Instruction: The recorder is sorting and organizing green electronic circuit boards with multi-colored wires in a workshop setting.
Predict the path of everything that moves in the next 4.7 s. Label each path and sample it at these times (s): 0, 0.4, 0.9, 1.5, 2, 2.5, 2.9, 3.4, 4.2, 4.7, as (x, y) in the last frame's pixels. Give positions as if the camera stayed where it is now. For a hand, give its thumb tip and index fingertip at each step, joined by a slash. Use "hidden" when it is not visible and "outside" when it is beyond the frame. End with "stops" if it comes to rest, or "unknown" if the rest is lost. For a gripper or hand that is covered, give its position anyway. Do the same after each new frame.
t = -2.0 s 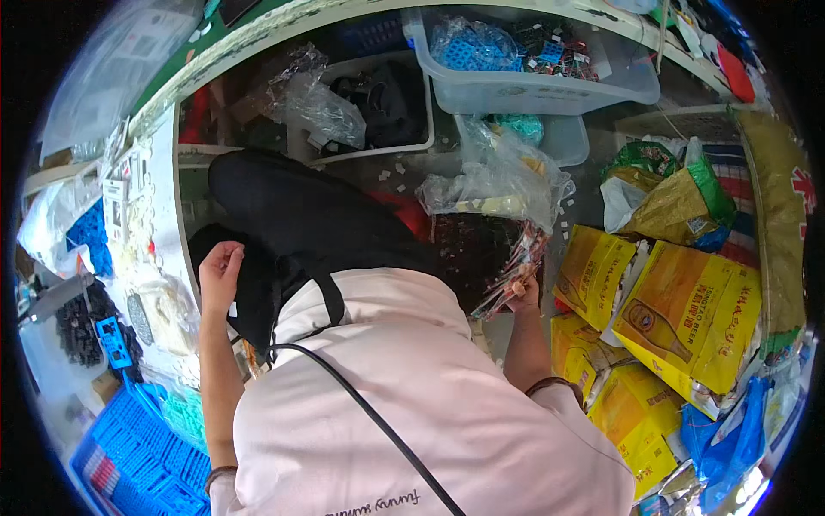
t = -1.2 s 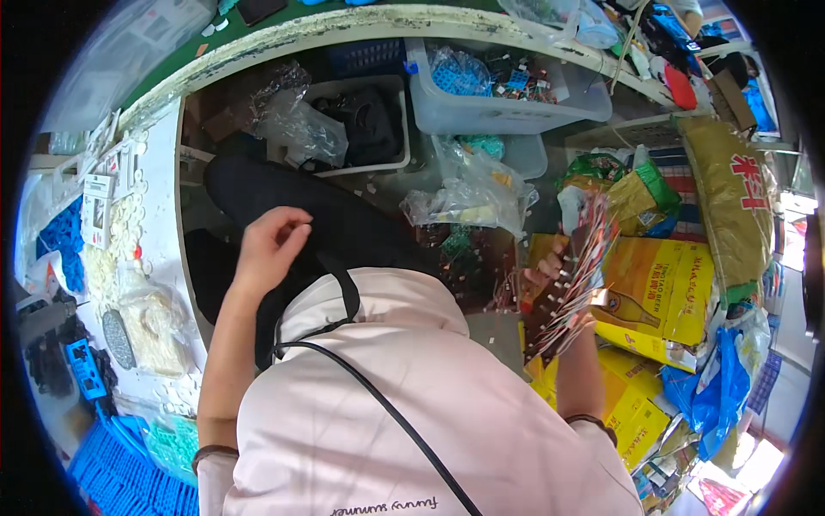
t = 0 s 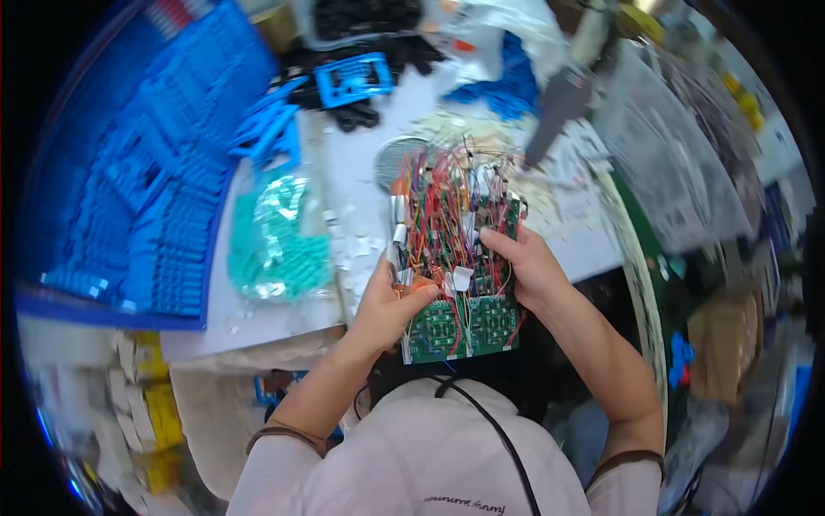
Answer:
stack of green circuit boards with wires: (458, 264) (390, 214) (318, 161) (243, 163) (188, 211) (197, 231) (211, 218) (206, 241) (217, 272) (220, 260)
blue perforated plastic panel: (353, 79) (353, 79) (353, 79) (353, 79) (350, 80) (253, 116) stops
pile of black plastic parts: (367, 71) (367, 71) (367, 71) (367, 71) (367, 71) (346, 80) (362, 82) (375, 86) (390, 102) (376, 92)
left hand: (436, 288)/(420, 244) (369, 228)/(351, 198) (296, 176)/(276, 158) (220, 184)/(202, 179) (173, 228)/(157, 223) (181, 249)/(163, 250) (194, 236)/(177, 234) (185, 255)/(167, 259) (188, 294)/(177, 287) (190, 275)/(176, 277)
right hand: (482, 234)/(473, 222) (415, 216)/(404, 183) (336, 150)/(330, 133) (308, 87)/(298, 116) (375, 73)/(379, 77) (314, 107)/(312, 104) (322, 104)/(312, 101) (335, 73)/(334, 73) (352, 83)/(351, 75) (353, 102)/(341, 88)

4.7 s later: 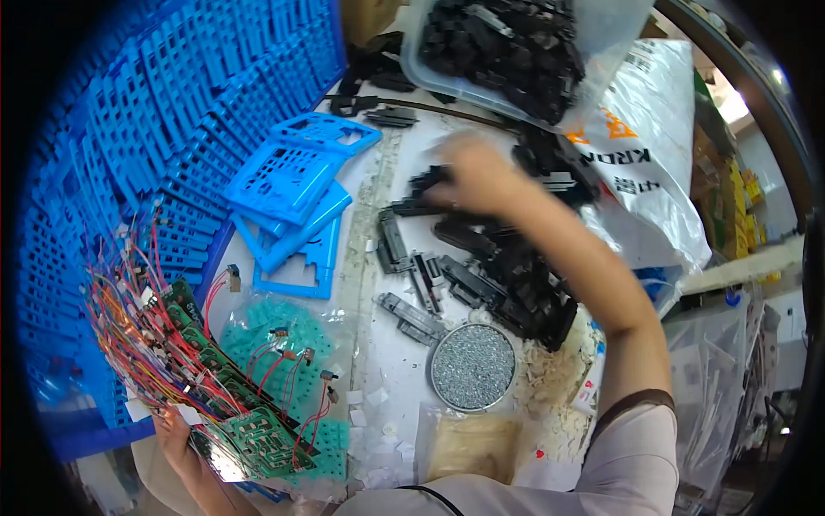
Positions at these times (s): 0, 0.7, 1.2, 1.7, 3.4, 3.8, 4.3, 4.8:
stack of green circuit boards with wires: (209, 378) (213, 388) (241, 400) (240, 401) (414, 216) (407, 212) (377, 204) (377, 206)
pile of black plastic parts: (496, 252) (531, 226) (536, 248) (533, 236) stops
clear plastic bin of black parts: (522, 45) (522, 45) (522, 45) (522, 45) (522, 45) (522, 45) outside outside
left hand: (174, 410)/(154, 381) (185, 425)/(167, 388) (210, 438)/(185, 395) (214, 446)/(187, 394) (390, 221)/(377, 191) (383, 220)/(371, 191) (353, 219)/(336, 194) (357, 228)/(341, 203)
right hand: (442, 194)/(434, 161) (408, 316)/(371, 285) (575, 209)/(580, 196) (496, 50)/(487, 24) (427, 199)/(429, 196) (424, 199)/(426, 195) outside outside

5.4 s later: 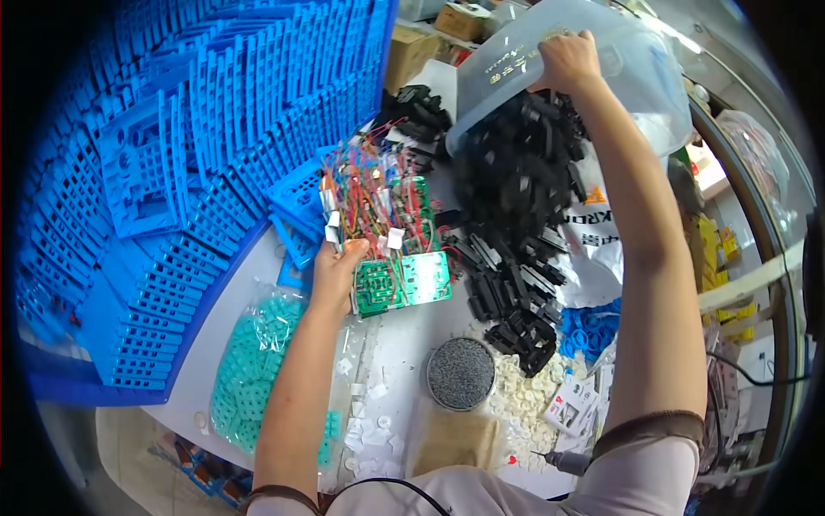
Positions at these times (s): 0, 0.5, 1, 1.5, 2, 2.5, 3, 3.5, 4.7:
stack of green circuit boards with wires: (387, 235) (384, 240) (390, 246) (388, 249) (397, 243) (333, 207) (322, 209) (363, 227) (416, 240)
pile of black plastic parts: (513, 284) (513, 284) (513, 284) (506, 263) (511, 258) (506, 256) (508, 235) stops
clear plastic bin of black parts: (574, 84) (565, 95) (557, 94) (561, 123) stops
left hand: (367, 244)/(360, 227) (364, 244)/(357, 232) (372, 251)/(357, 228) (370, 248)/(360, 225) (376, 245)/(365, 220) (300, 214)/(295, 188) (288, 215)/(288, 191) (327, 237)/(328, 217) (393, 238)/(386, 222)
right hand: (538, 89)/(555, 63) (505, 76)/(507, 70) (477, 76)/(481, 74) (464, 281)/(456, 248) (500, 262)/(490, 229) (409, 291)/(406, 246) (441, 271)/(438, 226) (415, 335)/(405, 302) (430, 227)/(433, 216)

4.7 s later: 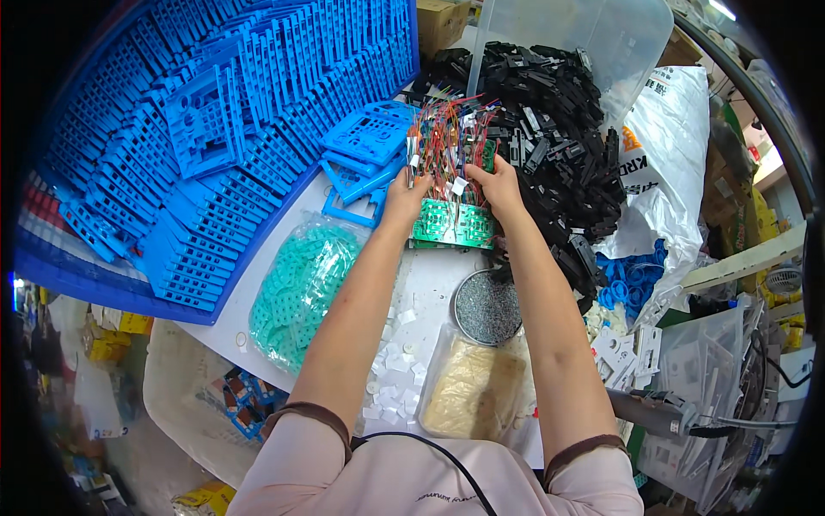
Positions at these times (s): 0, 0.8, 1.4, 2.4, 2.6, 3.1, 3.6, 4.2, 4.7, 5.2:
stack of green circuit boards with wires: (454, 181) (458, 177) (443, 181) (441, 174) (447, 178) (457, 166) (453, 185) (448, 206) stops
left hand: (430, 177)/(426, 164) (442, 161)/(438, 157) (422, 207)/(408, 192) (435, 206)/(418, 191) (431, 205)/(407, 181) (453, 195)/(443, 157) (564, 251)/(542, 168) (623, 285)/(633, 227) (587, 312)/(612, 260) (574, 447)/(590, 419)
right hand: (466, 168)/(470, 159) (469, 164)/(476, 162) (461, 167)/(491, 163) (460, 196)/(477, 185) (471, 199)/(496, 182) (492, 421)/(503, 407) outside (363, 500)/(364, 499) (380, 501)/(383, 499) (359, 501)/(364, 498)

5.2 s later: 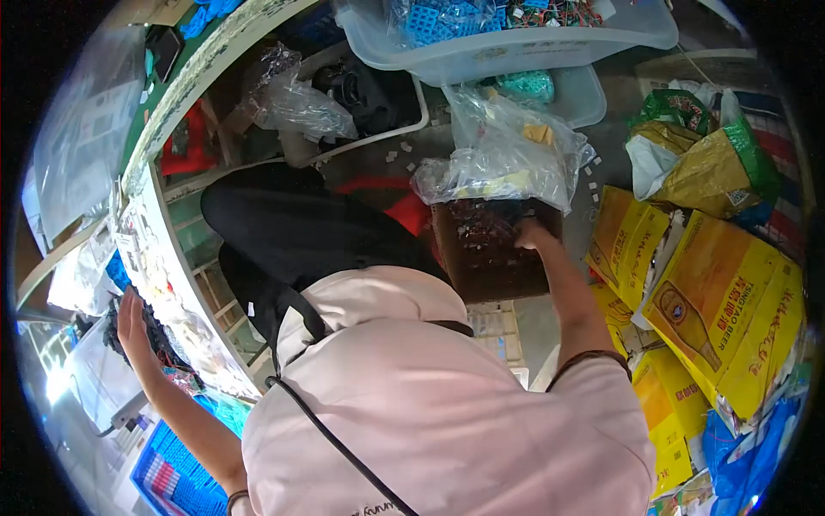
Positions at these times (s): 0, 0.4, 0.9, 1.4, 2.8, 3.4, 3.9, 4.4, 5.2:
green circuit board with wires: hidden (513, 232) (393, 186) (276, 173) (256, 185) (281, 182) (281, 216) (301, 196) (227, 199)
green circuit board with wires: hidden hidden hidden hidden (511, 202) (512, 216) (340, 173) (311, 182) (230, 195)
left hand: (134, 300)/(129, 290) (157, 287)/(155, 269) (386, 270)/(377, 188) (250, 189)/(262, 177) (231, 201)/(240, 194) (257, 201)/(268, 188) (282, 206)/(296, 180) (287, 218)/(297, 188) (216, 224)/(215, 212)
right hand: (520, 243)/(519, 234) (520, 237)/(521, 228) (418, 226)/(423, 178) (450, 229)/(445, 237) (505, 224)/(511, 212) (527, 217)/(531, 217) (361, 193)/(353, 178) (330, 204)/(334, 196) (569, 216)/(576, 211)

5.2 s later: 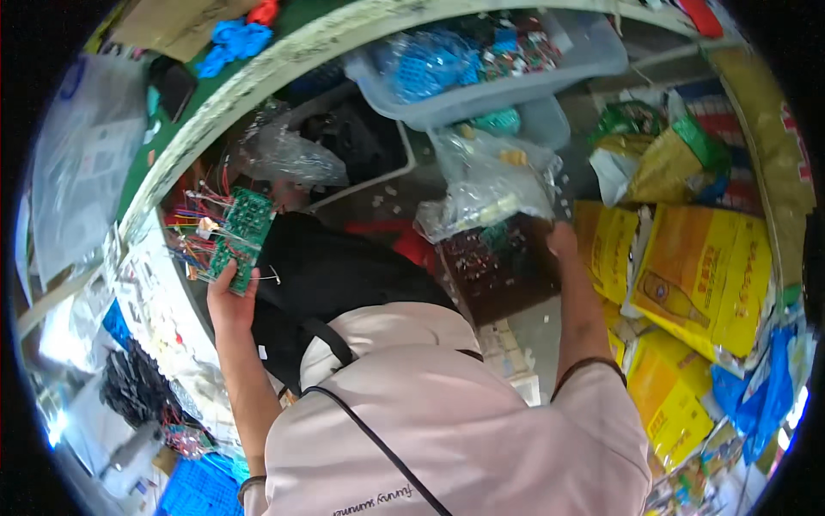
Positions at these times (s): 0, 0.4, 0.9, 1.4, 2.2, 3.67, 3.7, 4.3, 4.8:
green circuit board with wires: (241, 240) (265, 210) (250, 218) (244, 230) (281, 208) (225, 469) (225, 470) (228, 472) (194, 440)
green circuit board with wires: (244, 236) (269, 206) (254, 215) (247, 227) (284, 204) (223, 468) (223, 470) (226, 471) (192, 440)
green circuit board with wires: (495, 237) (495, 237) hidden hidden (504, 257) (188, 396) (190, 397) (203, 408) (203, 408)
left hand: (231, 265)/(228, 253) (249, 233)/(247, 219) (236, 241)/(230, 230) (230, 252)/(224, 242) (264, 230)/(261, 214) (240, 481)/(235, 473) (240, 483)/(235, 475) (233, 483)/(232, 479) (206, 442)/(205, 447)
right hand: (549, 234)/(554, 229) (544, 227)/(554, 219) (485, 219)/(494, 220) (487, 215)/(493, 217) (518, 258)/(523, 255) (184, 374)/(181, 364) (185, 376)/(183, 368) (200, 440)/(189, 433) (192, 439)/(182, 431)

